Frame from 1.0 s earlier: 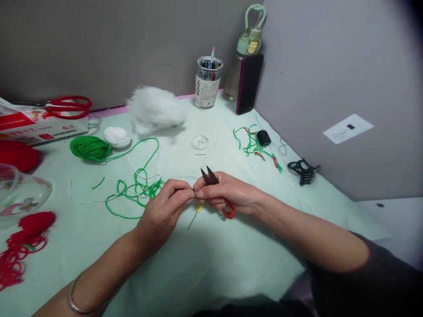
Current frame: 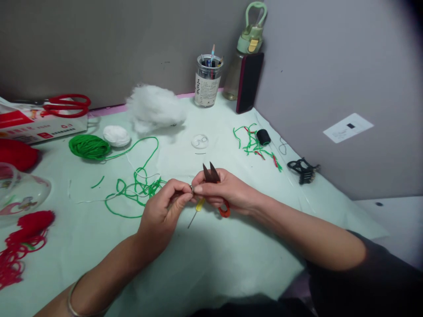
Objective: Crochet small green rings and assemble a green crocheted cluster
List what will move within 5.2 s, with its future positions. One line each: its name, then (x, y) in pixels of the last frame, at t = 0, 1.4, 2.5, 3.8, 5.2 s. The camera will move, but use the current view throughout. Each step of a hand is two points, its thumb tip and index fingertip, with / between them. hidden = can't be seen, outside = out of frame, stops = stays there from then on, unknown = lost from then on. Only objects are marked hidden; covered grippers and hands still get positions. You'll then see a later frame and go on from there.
orange-handled thread snips: (216, 187) hidden hidden hidden (233, 188)
red-handled scissors: (59, 106) (59, 106) (30, 104) (192, 188) (194, 191)
left hand: (189, 191)/(190, 196) (191, 186)/(189, 192) (159, 173)/(166, 179) (171, 177)/(169, 180) (176, 179)/(176, 178)
right hand: (193, 189)/(196, 191) (204, 171)/(206, 175) (59, 109)/(50, 102) (187, 201)/(188, 175) (186, 201)/(187, 177)

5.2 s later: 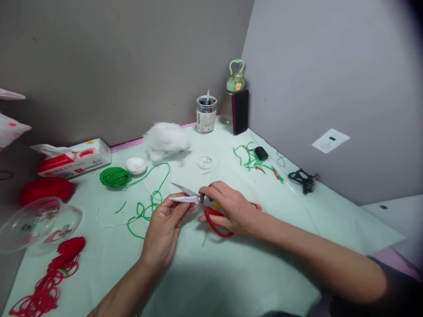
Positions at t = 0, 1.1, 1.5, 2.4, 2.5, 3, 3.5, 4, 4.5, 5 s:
red-handled scissors: (207, 207) (209, 213) (210, 213) (211, 198) (210, 199) (213, 186) (217, 176) (124, 149) (80, 146) (87, 146)
small metal clasp: hidden (189, 204) (192, 206) (198, 206) (197, 205) (198, 207) (195, 208) (155, 198) (128, 181) (187, 203)
left hand: (192, 199)/(190, 198) (195, 202)/(188, 200) (198, 205)/(190, 203) (199, 202)/(195, 204) (198, 202)/(194, 205) (197, 203)/(192, 199) (194, 202)/(192, 205) (149, 189)/(153, 195) (128, 175)/(132, 180) (188, 198)/(188, 201)
right hand: (200, 218)/(199, 196) (211, 216)/(203, 219) (210, 217)/(204, 216) (206, 209)/(200, 191) (208, 206)/(202, 190) (215, 195)/(209, 176) (220, 180)/(211, 170) (121, 150)/(118, 146) (84, 142)/(84, 146) (187, 199)/(186, 201)

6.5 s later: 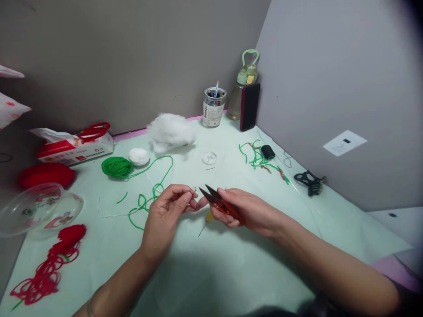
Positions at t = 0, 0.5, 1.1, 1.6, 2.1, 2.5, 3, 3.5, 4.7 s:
small metal clasp: (194, 191) (196, 194) (199, 198) (201, 201) (200, 202) (201, 197) (202, 202) (204, 206) (204, 210)
left hand: (191, 192)/(192, 193) (195, 197)/(195, 196) (196, 198)/(198, 198) (197, 200)/(200, 203) (197, 200)/(200, 206) (197, 198)/(197, 200) (199, 205)/(203, 208) (202, 207)/(206, 199) (205, 209)/(206, 207)
right hand: (215, 187)/(206, 215) (212, 195)/(210, 216) (211, 201)/(208, 216) (210, 206)/(206, 212) (211, 206)/(206, 207) (216, 202)/(205, 213) (215, 204)/(205, 216) (215, 205)/(205, 218) (215, 214)/(205, 208)

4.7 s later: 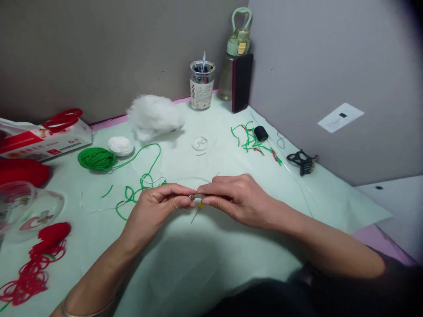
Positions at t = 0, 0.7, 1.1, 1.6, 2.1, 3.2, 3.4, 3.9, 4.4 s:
orange-handled thread snips: (210, 196) (213, 196) (221, 192) (217, 188) (217, 189) (217, 200) (217, 201) (217, 206) (218, 207)
small metal clasp: (192, 198) (190, 201) (189, 194) (195, 197) (196, 198) (191, 185) (191, 187) (189, 196) (191, 198)
left hand: (194, 196)/(195, 194) (195, 196)/(194, 198) (192, 193)/(191, 188) (194, 197)/(193, 191) (196, 198)/(195, 192) (189, 187)/(187, 186) (189, 189)/(189, 187) (191, 198)/(189, 183) (194, 201)/(195, 195)
right hand: (204, 201)/(194, 195) (211, 194)/(198, 197) (201, 207)/(198, 187) (195, 202)/(199, 198) (195, 201)/(198, 200) (203, 185)/(193, 196) (201, 189)/(197, 200) (200, 196)/(200, 212) (199, 199)/(201, 216)

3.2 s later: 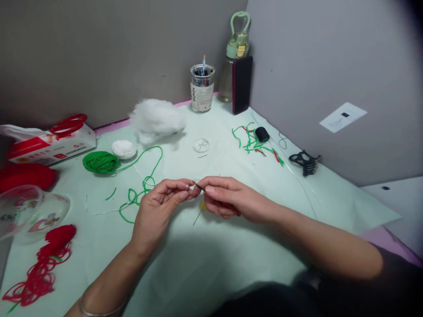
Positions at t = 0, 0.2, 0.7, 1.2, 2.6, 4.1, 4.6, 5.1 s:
orange-handled thread snips: (218, 202) (218, 203) (219, 208) (219, 209) (220, 219) (210, 206) (222, 197) (219, 193)
small metal clasp: (192, 187) (193, 188) (191, 197) (192, 200) (192, 211) (193, 202) (196, 204) (200, 202)
left hand: (191, 189)/(189, 188) (191, 190)/(190, 189) (193, 200)/(191, 185) (195, 203)/(197, 197) (193, 216)/(197, 210) (195, 205)/(193, 199) (194, 199)/(191, 200) (199, 200)/(196, 201)
right hand: (204, 187)/(195, 198) (203, 191)/(198, 202) (201, 198)/(202, 214) (201, 201)/(203, 218) (200, 211)/(199, 229) (202, 205)/(196, 200) (199, 211)/(202, 201) (204, 203)/(207, 206)

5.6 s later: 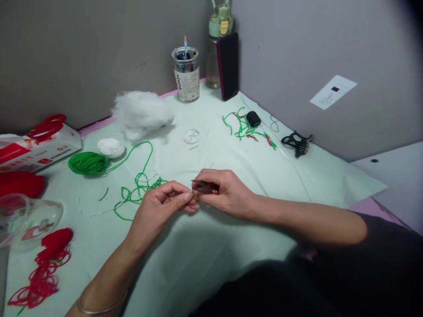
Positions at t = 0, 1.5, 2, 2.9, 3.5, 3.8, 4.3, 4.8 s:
orange-handled thread snips: (209, 187) (212, 198) (213, 199) (214, 201) (213, 201) (213, 199) (210, 201) (214, 206)
small metal clasp: (194, 192) (185, 189) (185, 190) (187, 192) (186, 190) (186, 190) (186, 194) (188, 200)
left hand: (192, 192)/(191, 197) (185, 190)/(180, 176) (184, 191)/(180, 190) (186, 192)/(183, 195) (184, 189)/(182, 192) (184, 189)/(182, 192) (185, 194)/(184, 198) (184, 202)/(185, 208)
right hand: (196, 196)/(200, 196) (191, 188)/(196, 209) (192, 188)/(197, 209) (194, 188)/(201, 212) (193, 187)/(198, 209) (191, 188)/(198, 210) (189, 193)/(197, 212) (191, 197)/(201, 221)

